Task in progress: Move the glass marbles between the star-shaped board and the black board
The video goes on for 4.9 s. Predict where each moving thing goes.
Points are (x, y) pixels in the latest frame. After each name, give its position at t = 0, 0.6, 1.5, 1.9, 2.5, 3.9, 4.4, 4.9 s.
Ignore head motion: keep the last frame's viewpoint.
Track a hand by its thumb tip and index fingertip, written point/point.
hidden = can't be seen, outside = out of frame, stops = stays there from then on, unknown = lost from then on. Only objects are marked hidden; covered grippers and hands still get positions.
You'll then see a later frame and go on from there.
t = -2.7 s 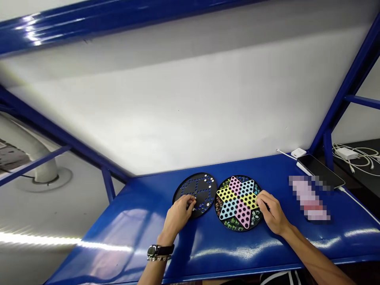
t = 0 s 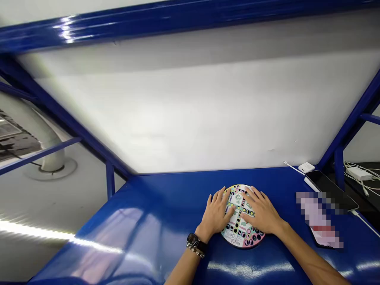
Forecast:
round black board with printed reverse side: (243, 216) (241, 217) (243, 216) (213, 215) (179, 220) (190, 215) stops
left hand: (233, 206)/(231, 190) (226, 203)/(224, 194) (224, 205)/(218, 207) (195, 214)/(190, 222) (202, 238)/(199, 233) (217, 215)/(221, 213) (216, 210)/(217, 211) (216, 212)/(218, 208)
right hand: (242, 214)/(240, 194) (246, 210)/(243, 195) (259, 200)/(263, 202) (265, 192)/(261, 194) (260, 196)/(258, 200) (259, 197)/(259, 205) stops

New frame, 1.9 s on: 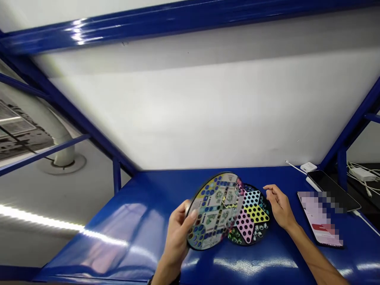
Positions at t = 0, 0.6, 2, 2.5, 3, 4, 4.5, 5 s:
round black board with printed reverse side: (215, 211) (182, 215) (193, 210) stops
left hand: (198, 208)/(193, 216) (204, 233)/(201, 227) (218, 211)/(222, 210) (217, 207)/(219, 208) (217, 208)/(220, 205) (204, 206)/(206, 205) (218, 218)/(225, 215) (218, 207)/(219, 204)
right hand: (266, 190)/(262, 192) (261, 194)/(259, 198) (260, 195)/(260, 202) (261, 195)/(260, 203) (260, 195)/(259, 204) stops

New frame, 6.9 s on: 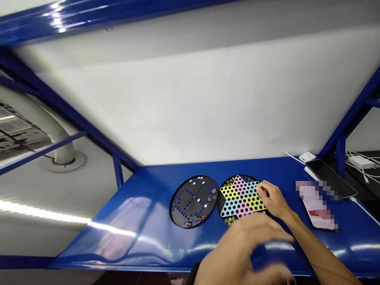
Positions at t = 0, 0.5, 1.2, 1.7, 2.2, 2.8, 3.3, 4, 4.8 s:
left hand: (258, 241)/(260, 226) (231, 221)/(234, 219) (262, 216)/(263, 213) (261, 214)/(263, 210) (263, 216)/(262, 216) (255, 215)/(258, 219) (206, 191)/(207, 189) (253, 223)/(256, 225) (235, 194)/(236, 194)

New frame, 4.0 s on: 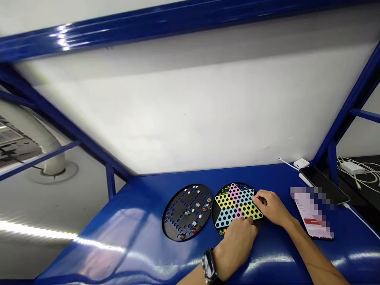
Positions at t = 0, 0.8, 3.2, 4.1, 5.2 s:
left hand: (249, 234)/(252, 237) (231, 203)/(232, 203) (261, 197)/(263, 196) (261, 187)/(265, 185) (259, 204)/(256, 199)
right hand: (253, 196)/(259, 206) (253, 196)/(260, 207) (269, 182)/(268, 194) (266, 181)/(264, 187) (270, 180)/(267, 187)

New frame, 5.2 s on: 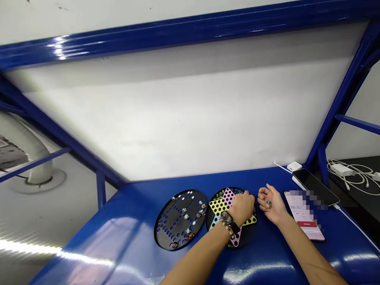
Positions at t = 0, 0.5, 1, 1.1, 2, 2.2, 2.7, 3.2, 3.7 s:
left hand: (254, 209)/(251, 204) (254, 204)/(255, 206) (251, 210)/(251, 208) (252, 210)/(251, 208) (254, 211)/(250, 203) (256, 212)/(252, 208) (256, 196)/(253, 193) (206, 211)/(207, 208) (169, 225)/(171, 222)
right hand: (264, 184)/(262, 191) (264, 185)/(261, 192) (264, 186)/(262, 192) (264, 185)/(262, 192) (264, 186)/(262, 191) (264, 186)/(261, 191) (260, 185)/(258, 193) (210, 187)/(214, 200) (181, 214)/(185, 212)

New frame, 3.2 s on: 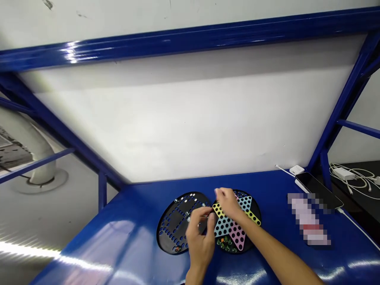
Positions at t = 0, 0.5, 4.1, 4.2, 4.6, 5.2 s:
left hand: (212, 213)/(212, 210) (175, 227)/(176, 225) (224, 250)/(227, 247) (225, 250)/(226, 248) (226, 225)/(228, 224) (225, 199)/(224, 198)
right hand: (214, 189)/(218, 202) (184, 216)/(188, 214) (257, 188)/(253, 187) (257, 189)/(253, 188) (254, 191)/(250, 192) (252, 194)/(248, 194)

